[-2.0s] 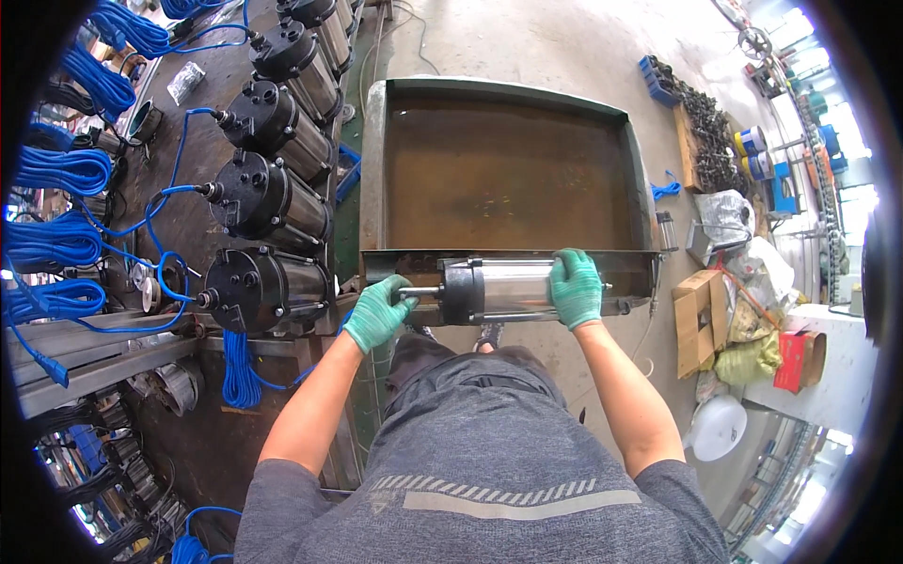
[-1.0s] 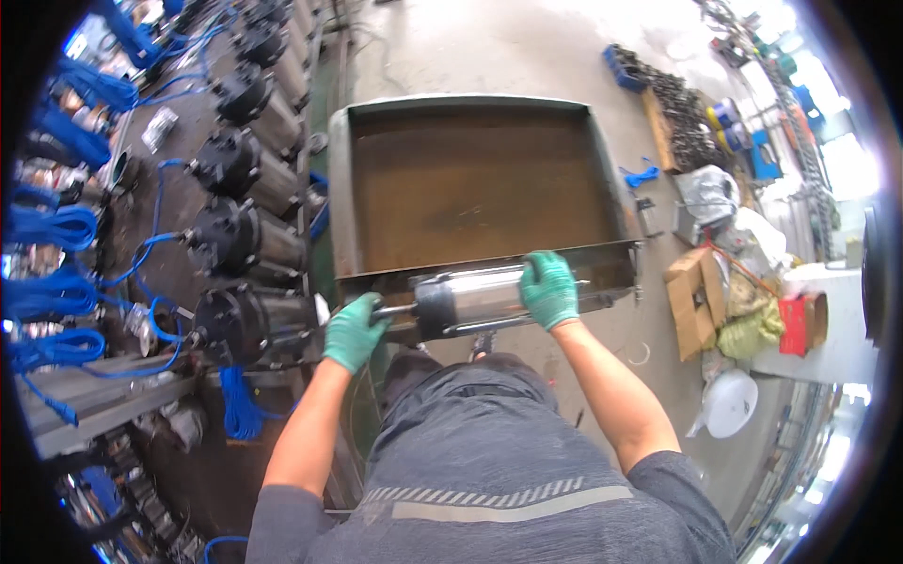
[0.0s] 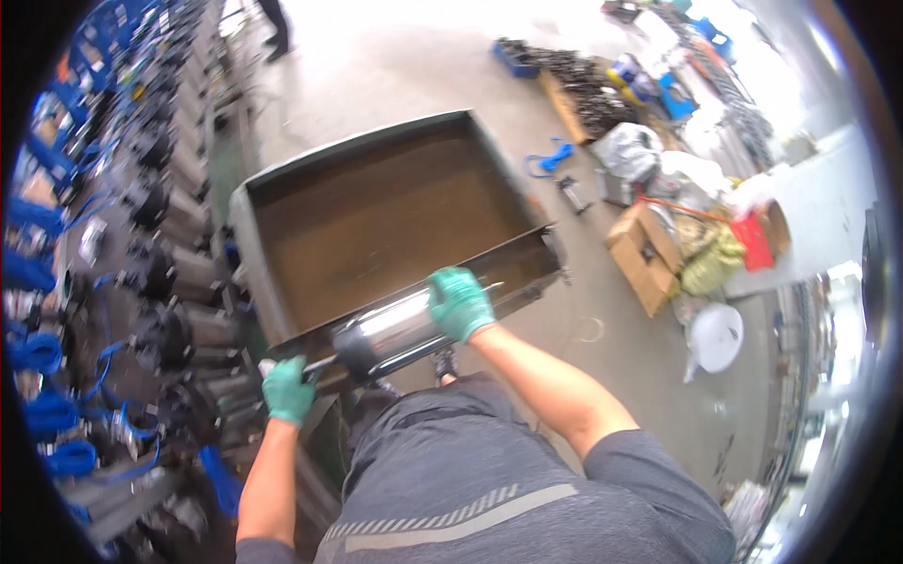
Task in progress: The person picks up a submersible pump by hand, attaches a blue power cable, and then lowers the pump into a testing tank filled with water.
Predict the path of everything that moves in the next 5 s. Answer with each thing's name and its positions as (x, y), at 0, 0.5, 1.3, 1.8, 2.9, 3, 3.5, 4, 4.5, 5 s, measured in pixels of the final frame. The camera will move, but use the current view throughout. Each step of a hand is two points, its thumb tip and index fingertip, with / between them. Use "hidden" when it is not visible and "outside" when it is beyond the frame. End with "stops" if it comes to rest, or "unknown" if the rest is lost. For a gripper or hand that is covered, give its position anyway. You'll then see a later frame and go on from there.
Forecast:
left hand: (314, 373)/(305, 363) (329, 372)/(324, 361) (312, 356)/(321, 360) (328, 379)/(320, 380) (325, 371)/(315, 372) (318, 370)/(311, 362) (327, 375)/(321, 360) (329, 385)/(314, 373) (312, 382)/(300, 378) (290, 392)/(269, 381)
right hand: (435, 288)/(436, 285) (442, 287)/(441, 279) (435, 290)/(438, 287) (441, 288)/(440, 282) (442, 287)/(441, 280) (441, 290)/(441, 281) (438, 290)/(439, 284) (437, 289)/(437, 285) (431, 293)/(434, 291) (538, 259)/(540, 254)

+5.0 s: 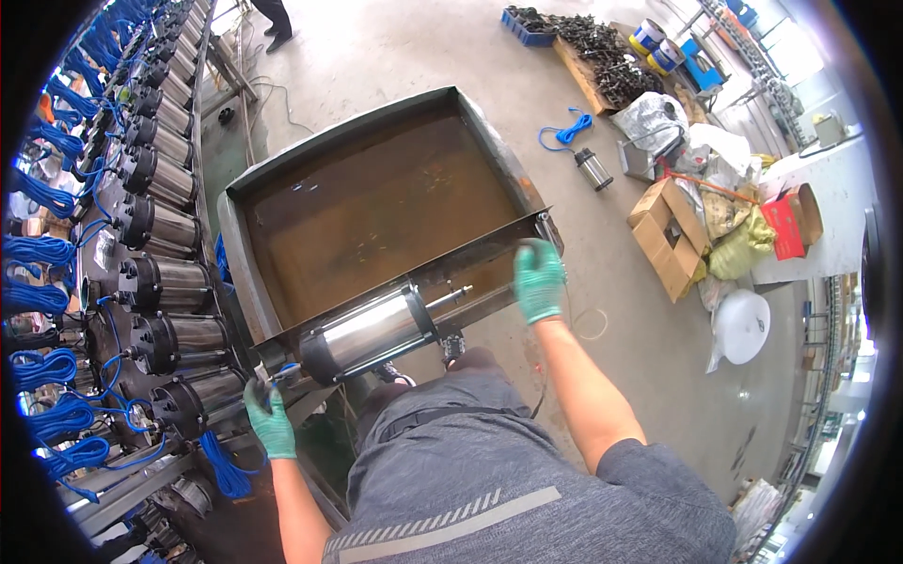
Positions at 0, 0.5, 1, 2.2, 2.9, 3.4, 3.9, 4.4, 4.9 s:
metal air inflator nozzle with hose: (547, 238) (516, 257) (283, 400) (288, 394) (287, 397) (325, 331) (561, 247) stops
left hand: (273, 388)/(256, 377) (312, 381)/(306, 367) (248, 380)/(267, 377) (280, 362)/(291, 372) (276, 364)/(286, 371) (291, 311)/(296, 293) (307, 390)/(301, 379) (286, 421)/(272, 416) (283, 407)/(272, 400)
right hand: (524, 249)/(527, 243) (510, 272)/(505, 281) (360, 382)/(355, 367) (403, 305)/(401, 284) (397, 306)/(396, 276) (371, 371)/(357, 344) (567, 263)/(573, 260) (536, 292)/(537, 282) (565, 307)/(566, 298)

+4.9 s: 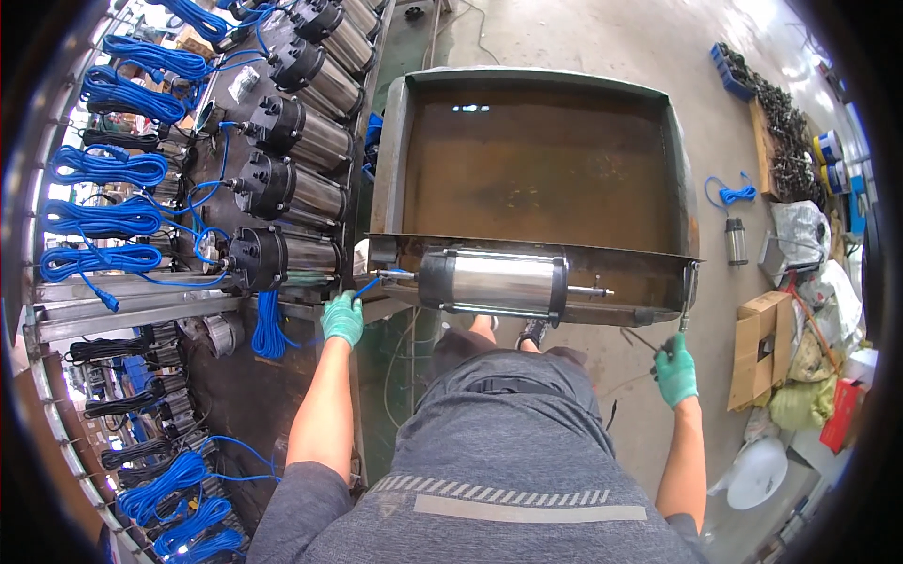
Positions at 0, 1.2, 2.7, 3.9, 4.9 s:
stainless steel submersible pump with black ends: (494, 282) (494, 282) (494, 282) (489, 283) (514, 172)
coiled blue power cable: (268, 327) (268, 327) (314, 330) (331, 313) (331, 313)
dark metal lifting hook: (643, 343) (608, 304) (616, 305) (609, 294) (612, 166)
left hand: (359, 299)/(351, 288) (389, 292)/(394, 301) (330, 329)/(328, 337) (391, 284)/(401, 301) (423, 182)/(428, 197)
right hand: (661, 355)/(666, 347) (649, 325)/(640, 309) (660, 286)/(650, 285) (646, 261)/(631, 262) (633, 135)/(624, 137)

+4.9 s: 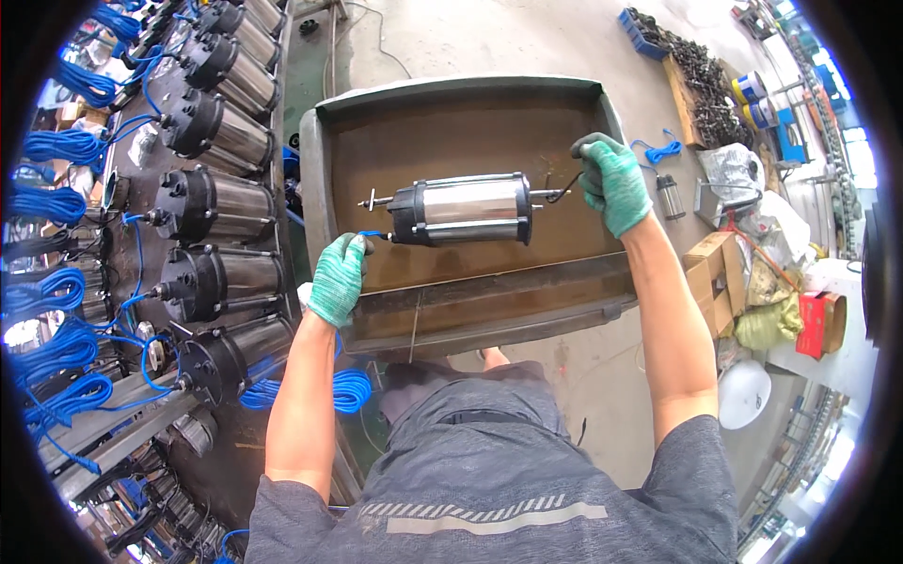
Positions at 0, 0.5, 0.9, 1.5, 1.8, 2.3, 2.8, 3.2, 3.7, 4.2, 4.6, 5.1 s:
stainless steel submersible pump with black ends: (463, 209) (463, 213) (468, 223) stops
dark metal lifting hook: (569, 185) (544, 191) (541, 200) (543, 213) stops
left hand: (363, 236)/(371, 250) (381, 245)/(376, 254) (384, 248)/(375, 256) (376, 242)/(365, 241) stops
right hand: (588, 149)/(578, 153) (548, 164)/(539, 169) (548, 197)/(547, 198) (556, 207)/(558, 207) stops

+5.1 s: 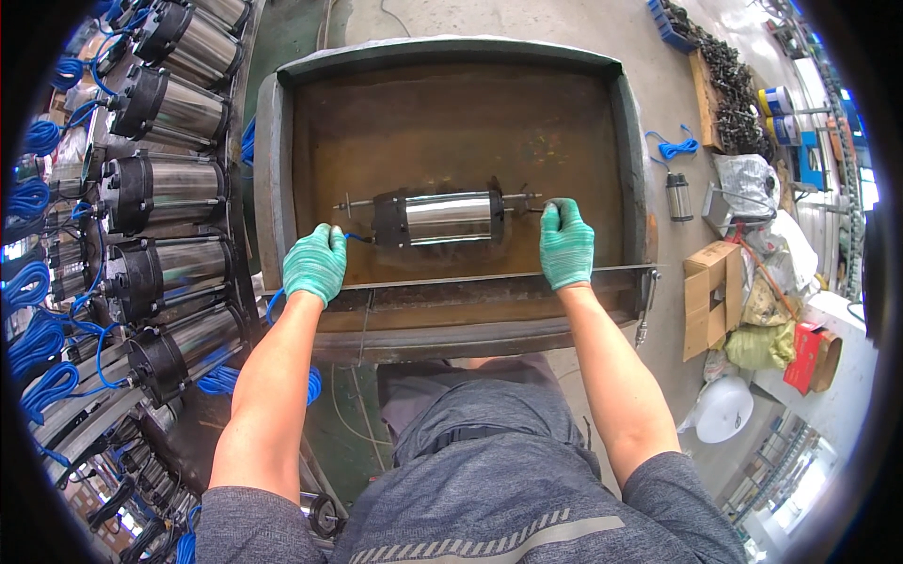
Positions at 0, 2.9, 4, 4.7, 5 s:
dark metal lifting hook: (535, 210) (535, 210) (536, 210) (532, 198) (552, 203)
left hand: (336, 227)/(329, 238) (336, 227)/(328, 239) (338, 227)/(331, 238) (330, 219)/(329, 220) (245, 228)/(270, 255)
right hand: (552, 205)/(552, 207) (551, 205)/(551, 207) (555, 203)/(555, 205) (549, 153)/(541, 150) (593, 144)/(566, 143)

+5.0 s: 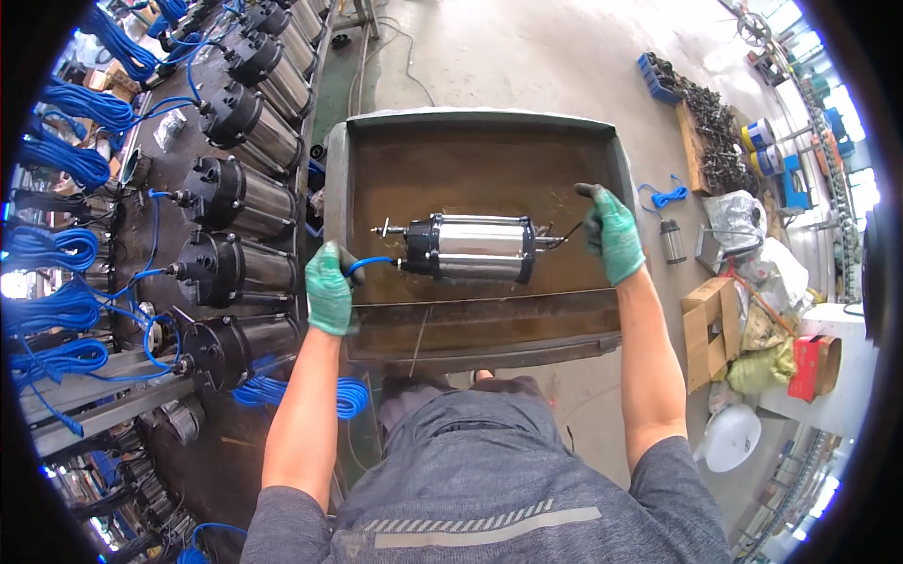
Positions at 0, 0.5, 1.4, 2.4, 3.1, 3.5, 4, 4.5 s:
stainless steel submersible pump with black ends: (471, 248) (463, 291) (473, 345) (471, 342) (470, 344) (470, 345) (474, 341) (478, 345)
dark metal lifting hook: (570, 234) (601, 262) (603, 332) (591, 345) (587, 366) hidden hidden hidden
left hand: (331, 241)/(349, 267) (243, 341)/(275, 367) (326, 364)/(349, 380) (318, 360)/(342, 373) (319, 390)/(341, 402) (348, 393)/(349, 390) (368, 322)/(364, 339) (380, 368)/(347, 345)
right hand: (597, 190)/(578, 191) (654, 209)/(622, 215) (635, 300)/(615, 318) (598, 348)/(600, 342) (596, 322)/(599, 316) (558, 301)/(555, 315) (564, 312)/(563, 327) (560, 325)/(563, 332)

